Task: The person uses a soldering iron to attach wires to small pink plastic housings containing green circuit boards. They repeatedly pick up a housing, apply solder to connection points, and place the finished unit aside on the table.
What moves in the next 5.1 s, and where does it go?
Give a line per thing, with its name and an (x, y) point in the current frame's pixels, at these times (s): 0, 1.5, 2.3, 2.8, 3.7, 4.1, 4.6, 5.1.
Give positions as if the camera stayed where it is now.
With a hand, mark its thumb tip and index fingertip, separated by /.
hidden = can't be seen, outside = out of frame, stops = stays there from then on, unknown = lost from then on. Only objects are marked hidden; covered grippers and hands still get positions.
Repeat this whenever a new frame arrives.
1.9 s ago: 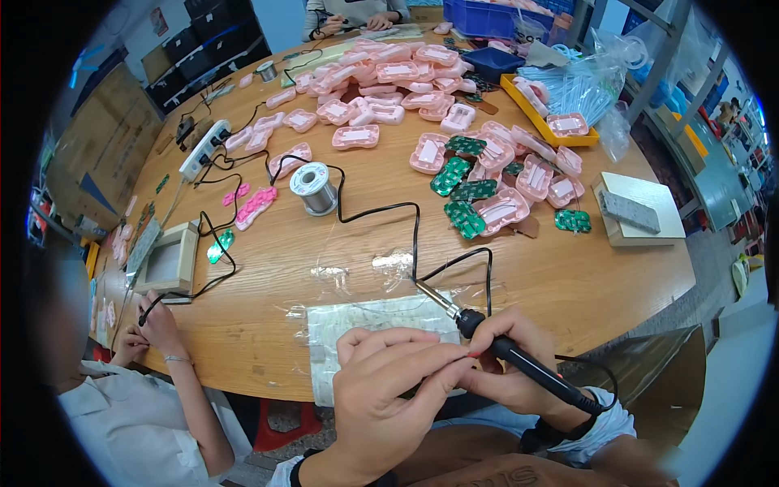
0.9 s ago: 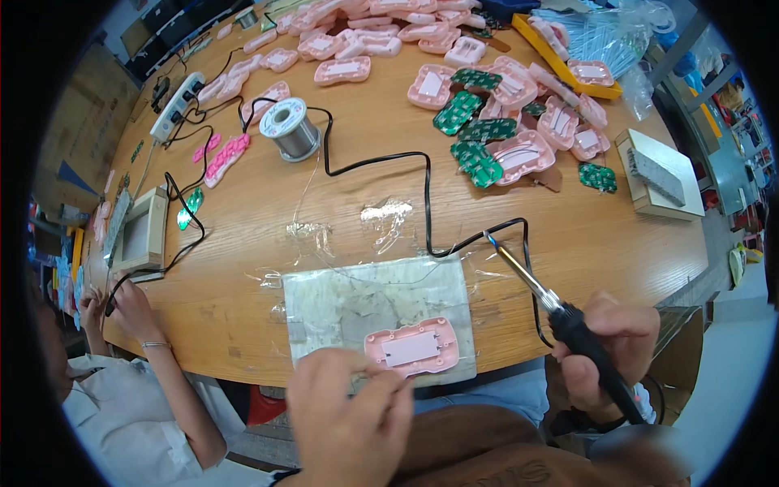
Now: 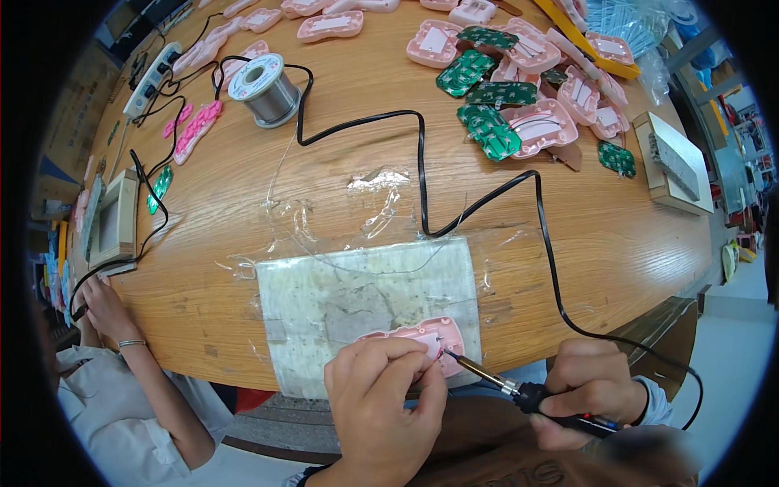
black soldering iron: (542, 402) (558, 377) (573, 372) (583, 363) (643, 325) (637, 303) (642, 297) (636, 318)
pink plastic housing: (419, 346) (427, 344) (432, 344) (431, 343) (421, 111) (487, 86) stops
pink plastic housing: (330, 27) (330, 27) (330, 27) (330, 27) (330, 27) (332, 27) (368, 26) (424, 342)
left hand: (428, 368)/(426, 365) (425, 363)/(421, 366) (425, 359)/(423, 364) (424, 359)/(417, 368) (475, 111)/(389, 137) (315, 21)/(307, 19) (353, 61)/(346, 29) (408, 335)/(398, 304)
right hand: (532, 419)/(550, 406) (539, 393)/(565, 376) (555, 384)/(583, 362) (566, 378)/(594, 355) (641, 330)/(654, 312) (636, 303)/(646, 291) (645, 300)/(654, 284) (637, 322)/(653, 303)

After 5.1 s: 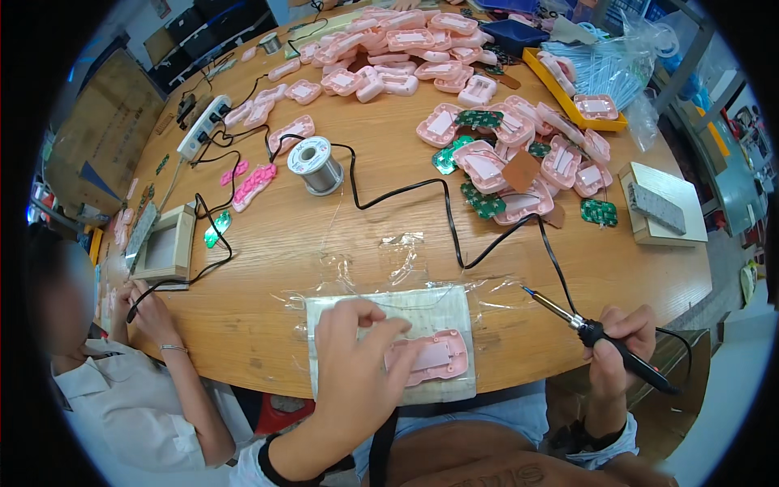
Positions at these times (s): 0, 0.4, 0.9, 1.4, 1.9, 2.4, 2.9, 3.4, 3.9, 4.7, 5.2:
black soldering iron: (600, 341) (612, 342) (600, 343) (610, 337) (601, 341) (603, 330) (603, 323) (606, 313) (570, 288) (562, 311) (584, 311)
pink plastic housing: (428, 358) (425, 357) (431, 346) (450, 195) (602, 132) (631, 147) stops
strand of solder wire: (365, 296) (378, 305) (372, 299) stops
left hand: (417, 353)/(411, 329) (377, 342)/(366, 330) (413, 390)/(402, 326) (428, 203)/(441, 208) (603, 115)/(586, 121) (426, 98)/(417, 89) (447, 124)/(440, 133) (494, 259)/(488, 242) (372, 312)/(368, 301) (349, 303)/(345, 285) (291, 118)/(282, 106)
right hand: (599, 343)/(618, 328) (613, 347)/(630, 330) (599, 349)/(616, 333) (597, 338)/(612, 327) (588, 341)/(603, 330) (601, 326)/(607, 320) (603, 318)/(610, 313) (608, 311)/(614, 302) (566, 293)/(580, 276) (556, 309)/(576, 294) (581, 310)/(592, 298)

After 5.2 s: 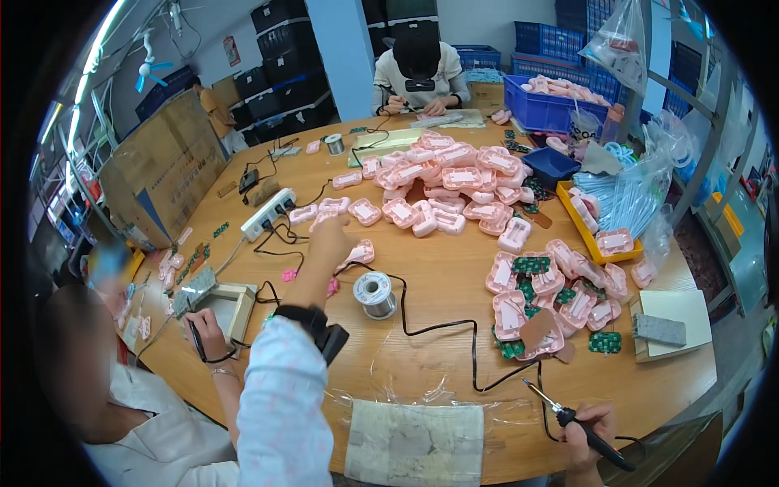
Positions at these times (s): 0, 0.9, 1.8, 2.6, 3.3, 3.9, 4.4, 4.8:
black soldering iron: (576, 425) (585, 435) (576, 436) (569, 450) (520, 483) (511, 485) outside outside
strand of solder wire: hidden (384, 359) (375, 376) (436, 430) (419, 402) stops
left hand: (354, 239)/(346, 224) (413, 433)/(412, 414) (376, 394)/(374, 388) (408, 453)/(409, 446) (433, 469)/(430, 467) stops
right hand: (572, 425)/(585, 415) (583, 437)/(598, 425) (574, 437)/(590, 426) (579, 456)/(590, 440) outside/(526, 479) outside/(509, 483) outside outside

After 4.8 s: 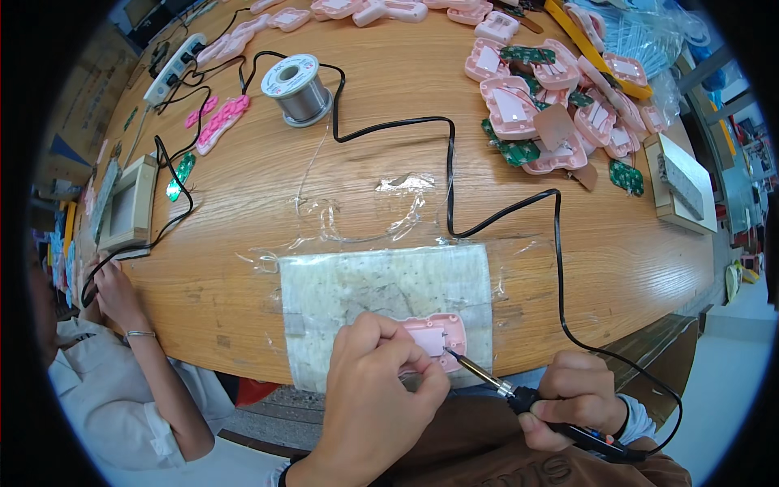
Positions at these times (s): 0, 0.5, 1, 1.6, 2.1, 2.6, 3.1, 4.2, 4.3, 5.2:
black soldering iron: (536, 407) (547, 403) (586, 363) (591, 336) (601, 314) (576, 349) (583, 353) (545, 397) (544, 397) (556, 389)
pink plastic housing: (425, 342) (425, 342) (425, 342) (425, 342) (425, 342) (425, 342) (425, 342) (425, 338) (426, 337) (441, 339)
strand of solder wire: (387, 250) (385, 249) (371, 227) (355, 213) stops
left hand: (428, 370)/(419, 368) (427, 366)/(419, 365) (409, 280)/(399, 270) (187, 157)/(182, 150) (431, 362)/(427, 345) (476, 379)/(471, 358) (382, 371)/(377, 370) (434, 358)/(432, 353) (435, 358)/(431, 354) (430, 353)/(428, 354)
right hand: (517, 418)/(541, 410) (525, 415)/(551, 403) (576, 374)/(603, 357) (581, 341)/(607, 327) (525, 394)/(555, 336) (490, 375)/(526, 367) (519, 404)/(549, 351) (526, 413)/(550, 401) (527, 413)/(551, 400) (534, 406)/(562, 388)

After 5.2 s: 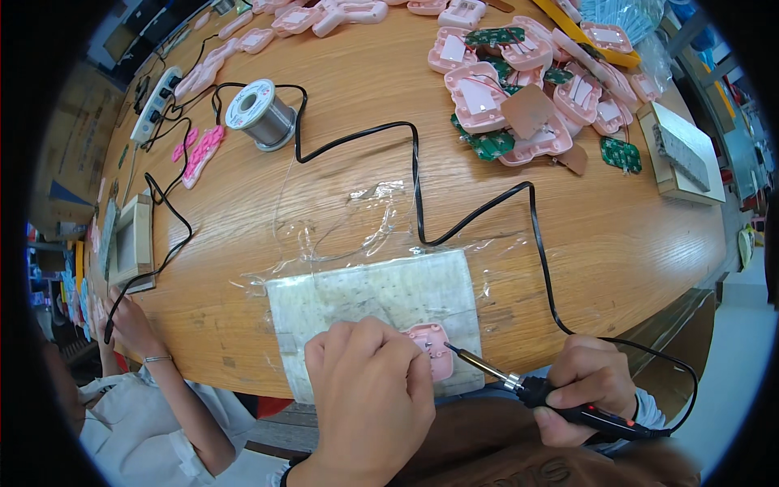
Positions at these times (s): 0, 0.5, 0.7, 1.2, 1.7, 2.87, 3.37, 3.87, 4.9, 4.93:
black soldering iron: (548, 397) (534, 405) (540, 403) (543, 400) (544, 397) (643, 333) (654, 320) (640, 327) (597, 329) (597, 334)
pink plastic housing: (424, 351) (421, 350) (422, 350) (423, 352) (421, 351) (410, 355) (414, 346) (399, 233) (542, 58) (542, 58)
left hand: (416, 363)/(414, 365) (416, 367)/(416, 369) (417, 367)/(415, 368) (414, 369)/(416, 369) (415, 367)/(415, 368) (405, 360)/(396, 363) (413, 358)/(397, 346) (437, 281)/(404, 189) (590, 347)/(589, 347) (593, 351)/(590, 353)
right hand: (527, 414)/(553, 397) (512, 423)/(532, 407) (517, 424)/(539, 406) (519, 419)/(546, 402) (523, 415)/(551, 398) (632, 348)/(658, 330) (651, 330)/(666, 315) (626, 331)/(647, 318) (554, 394)/(627, 333) (553, 398)/(626, 332)

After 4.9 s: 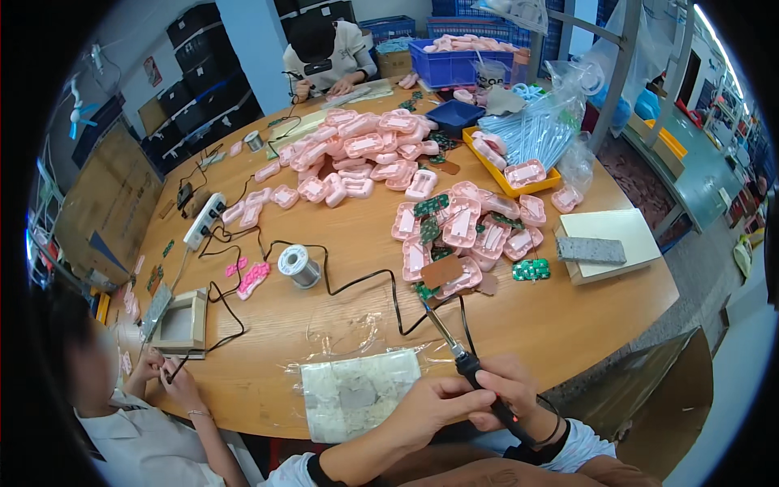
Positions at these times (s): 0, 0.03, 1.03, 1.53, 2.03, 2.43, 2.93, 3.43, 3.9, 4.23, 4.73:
black soldering iron: (478, 377) (479, 380) (335, 337) (333, 363) (330, 387) (350, 395) (351, 388) (354, 391) (355, 391) (356, 391) (392, 354)
pink plastic housing: (415, 258) (415, 258) (415, 258) (415, 258) (415, 258) (415, 258) (415, 258) (396, 240) hidden hidden hidden
green circuit board with wires: (442, 272) (442, 272) (442, 272) (442, 272) (442, 272) (442, 272) (442, 272) (385, 257) (373, 260) hidden hidden
large open cardboard box: (645, 402) (645, 402) (654, 416) (604, 390) (575, 421) (575, 421) (575, 421) (575, 421) (575, 421) (575, 421) hidden
bunch of pink housings with circuit boards: (444, 256) (444, 256) (444, 256) (444, 256) (444, 256) (444, 256) (425, 254) (417, 250) (409, 251) (412, 211) (546, 190)
left hand: (478, 388)/(488, 393) (480, 391)/(489, 396) (328, 363)/(351, 368) (336, 359)/(358, 358) (331, 397)/(352, 388) (354, 410)/(376, 397) (350, 399)/(371, 392) (355, 406)/(373, 395) (356, 405)/(376, 395) (356, 406)/(374, 394) (392, 362)/(413, 354)
right hand: (459, 415)/(481, 373) (460, 418)/(482, 373) (598, 423)/(600, 425) (497, 399)/(500, 389) (595, 375)/(586, 358) (463, 252)/(428, 223) (464, 283)/(411, 246) (445, 286)/(402, 254) (434, 287)/(394, 250) (429, 242)/(405, 195) (501, 170)/(491, 173)

